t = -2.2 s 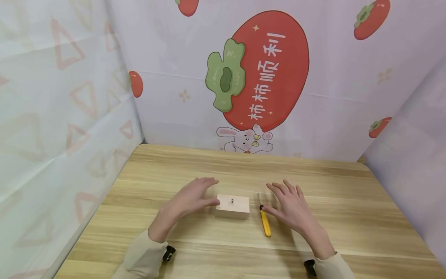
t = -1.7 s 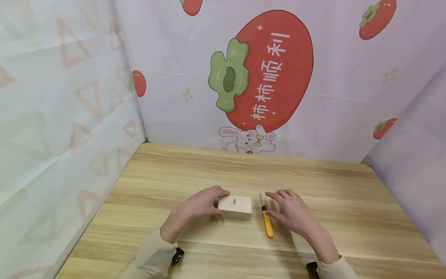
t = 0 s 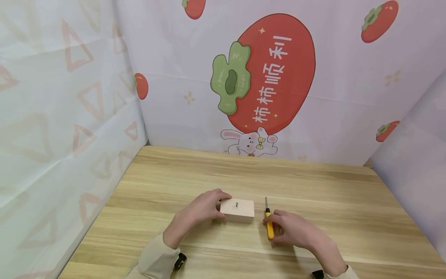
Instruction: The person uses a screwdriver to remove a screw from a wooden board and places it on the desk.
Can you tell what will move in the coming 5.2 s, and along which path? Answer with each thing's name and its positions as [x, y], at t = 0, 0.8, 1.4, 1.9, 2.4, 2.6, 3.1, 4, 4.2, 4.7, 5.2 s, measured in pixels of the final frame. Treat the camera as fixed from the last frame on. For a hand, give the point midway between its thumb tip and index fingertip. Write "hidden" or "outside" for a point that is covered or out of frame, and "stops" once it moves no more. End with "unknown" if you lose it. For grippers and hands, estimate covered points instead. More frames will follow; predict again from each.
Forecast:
yellow-handled screwdriver: [269, 219] [267, 207] [267, 203] [260, 189] [248, 186] [244, 186] [242, 185] [240, 187] stops
right hand: [268, 236] [269, 218] [265, 207] [256, 187] [248, 184] [244, 184] [240, 181] [238, 185] [239, 184] [237, 182] [237, 186]

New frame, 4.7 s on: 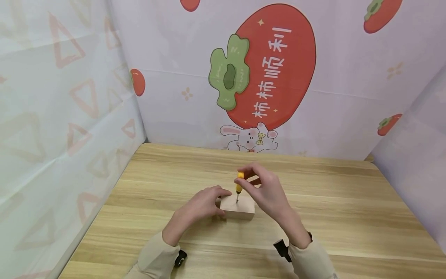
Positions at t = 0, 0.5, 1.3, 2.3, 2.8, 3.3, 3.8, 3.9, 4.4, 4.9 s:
right hand: [237, 179] [237, 183] [243, 178] [239, 177] [241, 181] [241, 179] [233, 188] [232, 186] [239, 182] [240, 178]

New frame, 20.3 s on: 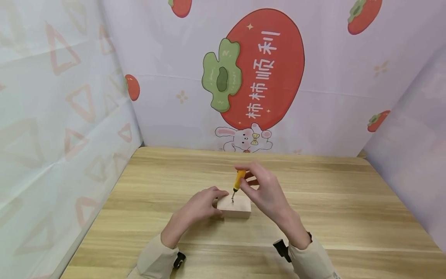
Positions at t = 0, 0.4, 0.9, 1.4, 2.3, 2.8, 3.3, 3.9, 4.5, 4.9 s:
yellow-handled screwdriver: [238, 182] [243, 181] [258, 181] [264, 185] [269, 200] [269, 207] [267, 213] stops
small metal screw: [232, 201] [232, 202] [232, 202] [233, 201] [235, 201] [236, 197] [237, 198] [236, 197] [229, 192] [222, 191]
left hand: [226, 207] [226, 207] [227, 207] [233, 202] [234, 203] [237, 200] [238, 201] [238, 199] [229, 194] [225, 195]
right hand: [238, 176] [245, 176] [258, 181] [265, 188] [270, 206] [266, 215] [268, 225] [266, 232] stops

